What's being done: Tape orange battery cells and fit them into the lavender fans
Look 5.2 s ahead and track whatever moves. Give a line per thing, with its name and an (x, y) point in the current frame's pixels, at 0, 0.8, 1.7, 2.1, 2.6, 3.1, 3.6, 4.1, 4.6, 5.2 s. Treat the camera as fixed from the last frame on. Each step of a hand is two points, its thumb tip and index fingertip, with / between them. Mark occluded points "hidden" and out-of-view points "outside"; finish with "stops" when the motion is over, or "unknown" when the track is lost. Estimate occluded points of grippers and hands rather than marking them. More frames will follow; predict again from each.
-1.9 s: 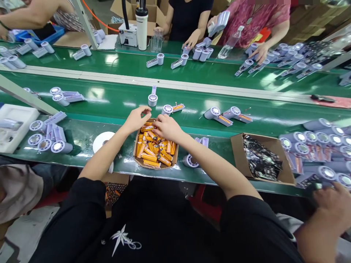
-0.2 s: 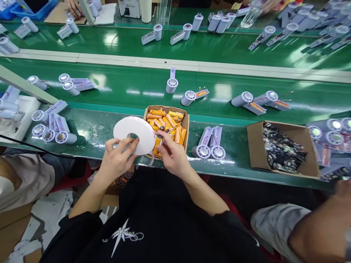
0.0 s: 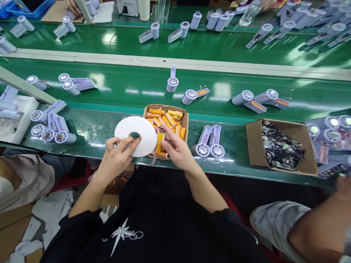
white tape roll: (135, 137) (137, 132) (113, 138) (107, 138) stops
orange battery cell: (161, 142) (178, 134) (217, 128) (172, 156) (187, 168) (202, 180) (223, 167) (228, 177) (232, 171) (231, 85)
lavender handheld fan: (173, 82) (173, 82) (173, 82) (173, 82) (173, 82) (173, 82) (173, 82) (173, 82) (218, 77) (177, 90)
left hand: (130, 150)/(141, 137) (137, 150)/(142, 138) (123, 155)/(119, 141) (162, 154)/(163, 152) (190, 156)/(184, 153) (198, 160)/(190, 160) (196, 157)/(189, 160) (209, 157)/(206, 158) (204, 90)/(204, 82) (169, 95)/(170, 92)
right hand: (159, 142)/(156, 125) (166, 138)/(165, 127) (203, 133)/(208, 122) (160, 160)/(160, 148) (178, 162)/(178, 150) (175, 174)/(173, 168) (182, 169)/(185, 148) (194, 176)/(188, 166) (209, 177)/(207, 162) (212, 96)/(210, 82)

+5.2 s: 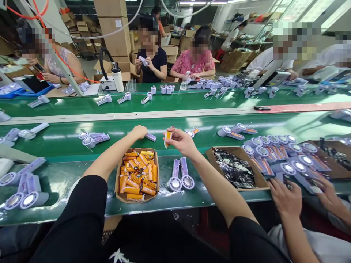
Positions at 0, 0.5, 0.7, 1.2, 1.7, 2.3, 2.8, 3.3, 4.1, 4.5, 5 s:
white tape roll: (85, 189) (85, 189) (85, 189) (85, 189) (85, 189) (87, 190) (96, 189) (82, 182) (107, 181) (109, 180) (112, 178)
orange battery cell: (168, 137) (149, 132) (152, 131) (154, 138) hidden hidden (133, 157) stops
orange battery cell: hidden hidden hidden hidden hidden hidden hidden hidden (133, 168) (136, 179) (136, 176)
lavender handheld fan: (149, 136) (154, 138) (155, 138) (156, 139) (151, 134) (156, 135) (153, 145) stops
left hand: (144, 139)/(145, 136) (151, 135)/(151, 135) (150, 140)/(150, 137) (154, 132)/(155, 133) (145, 138)/(147, 132) (86, 204)/(87, 193) (94, 200)/(95, 194) (95, 194)/(86, 181) (106, 196)/(109, 184) (105, 194)/(113, 182) (112, 192)/(119, 182)
right hand: (165, 143)/(164, 132) (153, 135)/(152, 128) (155, 135)/(155, 129) (158, 141)/(157, 135) (156, 139)/(157, 138) (159, 139)/(160, 138) (110, 220)/(115, 217) (141, 178)/(142, 178) (135, 171)/(132, 166) stops

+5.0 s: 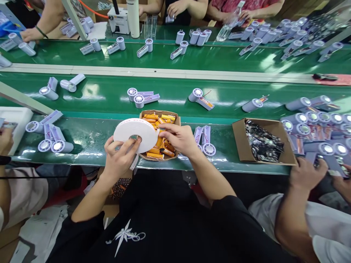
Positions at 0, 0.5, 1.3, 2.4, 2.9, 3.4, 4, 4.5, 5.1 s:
white tape roll: (135, 135) (139, 138) (102, 139) stops
orange battery cell: (160, 136) (173, 129) (172, 126) (214, 118) (202, 103) (206, 107) (208, 106) (200, 95) hidden
lavender handheld fan: (144, 100) (144, 100) (144, 100) (167, 103) (170, 103) (173, 104) (179, 104) (181, 103) (183, 103)
left hand: (133, 148)/(142, 140) (150, 156)/(145, 145) (167, 140)/(166, 138) (160, 105)/(161, 104) (162, 105)/(163, 105) (165, 107)/(167, 107) (177, 105)/(174, 105) (181, 100)/(179, 102) (185, 96)/(183, 97)
right hand: (159, 132)/(156, 125) (175, 126)/(182, 121) (170, 127)/(163, 122) (205, 124)/(214, 114) (188, 115)/(190, 105) (192, 117)/(194, 106) (195, 114)/(197, 105) (191, 101)/(191, 95) (181, 111)/(179, 106)

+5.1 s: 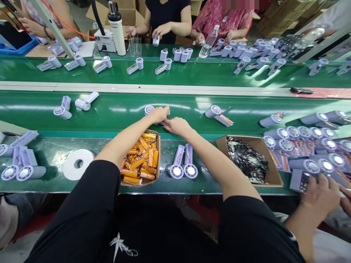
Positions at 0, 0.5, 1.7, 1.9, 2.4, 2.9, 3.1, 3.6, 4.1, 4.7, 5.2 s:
white tape roll: (78, 164) (78, 164) (85, 164) (99, 159) (106, 163) (113, 158) (115, 154) (113, 173) (82, 165) (72, 168) (72, 168)
orange battery cell: hidden hidden hidden hidden (125, 173) (136, 168) (145, 157) (150, 166) (258, 155) (240, 190) (191, 130)
lavender handheld fan: (163, 121) (169, 120) (176, 127) stops
lavender handheld fan: (151, 110) (151, 110) (151, 110) (151, 110) (151, 110) (151, 110) (151, 110) (151, 110) (151, 110) (192, 109) (154, 126)
left hand: (167, 113)/(166, 113) (134, 133)/(135, 129) (90, 178)/(85, 169) (97, 176)/(100, 166) (101, 175)/(112, 166) (107, 170)/(120, 165) (121, 171)/(124, 160) (124, 185)/(119, 171) (90, 176)/(85, 162) (184, 116)/(186, 110) (150, 124)/(150, 124)
right hand: (164, 127)/(163, 122) (176, 127)/(174, 121) (131, 172)/(140, 163) (126, 166)/(137, 162) (128, 175)/(123, 166) (134, 174)/(136, 157) (140, 161)/(147, 148) (146, 167)/(156, 154) (228, 153)/(229, 146) (232, 189)/(242, 180) (184, 136)/(191, 124)

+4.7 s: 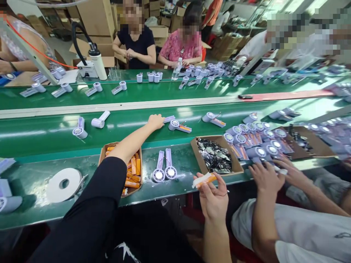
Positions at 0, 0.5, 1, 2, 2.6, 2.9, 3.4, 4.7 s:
white tape roll: (64, 185) (64, 185) (64, 185) (64, 185) (64, 185) (64, 185) (55, 189) (69, 186)
orange battery cell: (205, 180) (161, 137) (138, 135) (148, 137) (137, 145) stops
lavender handheld fan: (166, 120) (136, 138) (138, 138) (144, 132) (134, 139) stops
lavender handheld fan: (80, 129) (80, 129) (80, 129) (80, 129) (91, 129) (93, 134) (37, 170) (37, 170)
lavender handheld fan: (100, 121) (100, 121) (100, 121) (110, 122) (105, 125) (104, 133) (54, 167) (54, 167)
left hand: (162, 127)/(163, 121) (133, 137)/(134, 137) (141, 130)/(141, 131) (132, 117)/(131, 115) (111, 131)/(105, 126) (105, 141)/(101, 134) (67, 196)/(69, 178) (85, 197)/(88, 184)
right hand: (202, 181)/(210, 173) (159, 143)/(163, 132) (143, 139)/(139, 132) (150, 137)/(151, 132) (152, 163)/(149, 160) (152, 175)/(148, 172) (149, 182)/(147, 182) (115, 180)/(116, 176)

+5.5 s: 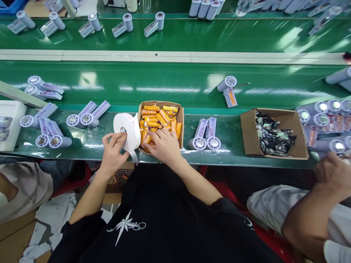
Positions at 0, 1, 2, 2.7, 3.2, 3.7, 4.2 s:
white tape roll: (127, 131) (126, 136) (110, 145) (120, 144) stops
orange battery cell: hidden (163, 132) (203, 119) (201, 95) (161, 91) hidden hidden
lavender handheld fan: (94, 116) (94, 116) (94, 116) (155, 95) (157, 94) (158, 92) (157, 90)
left hand: (125, 147)/(128, 137) (121, 147)/(130, 139) (116, 153)/(113, 141) (152, 95)/(151, 95) (157, 86)/(157, 87) (159, 84)/(161, 85) (141, 93)/(141, 86)
right hand: (141, 145)/(148, 136) (153, 141)/(155, 132) (203, 119)/(210, 108) (198, 98)/(208, 84) (159, 95)/(157, 87) (158, 99)/(156, 94) (164, 98)/(161, 95)

